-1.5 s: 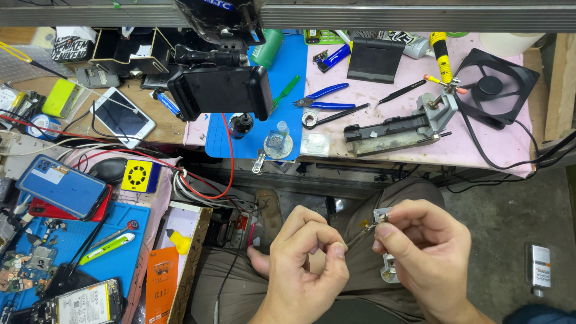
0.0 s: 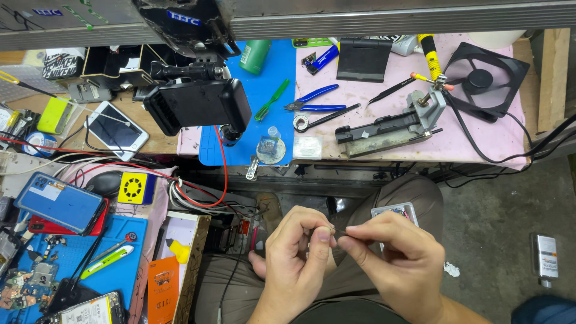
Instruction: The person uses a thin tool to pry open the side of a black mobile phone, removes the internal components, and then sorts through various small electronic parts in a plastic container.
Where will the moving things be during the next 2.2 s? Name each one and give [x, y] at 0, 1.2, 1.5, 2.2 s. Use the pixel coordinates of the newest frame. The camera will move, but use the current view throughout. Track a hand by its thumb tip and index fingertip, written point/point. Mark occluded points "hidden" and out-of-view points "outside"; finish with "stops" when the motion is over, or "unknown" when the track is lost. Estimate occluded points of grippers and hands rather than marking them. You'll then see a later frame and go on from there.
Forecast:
thin dark metal pin: [340, 231] [344, 112] [344, 87] hidden
left hand: [327, 229]/[326, 232] [313, 120]/[306, 123] [298, 82]/[294, 84] [290, 76]/[287, 77]
right hand: [346, 245]/[353, 231] [362, 176]/[367, 164] [354, 92]/[349, 82] [312, 83]/[302, 57]

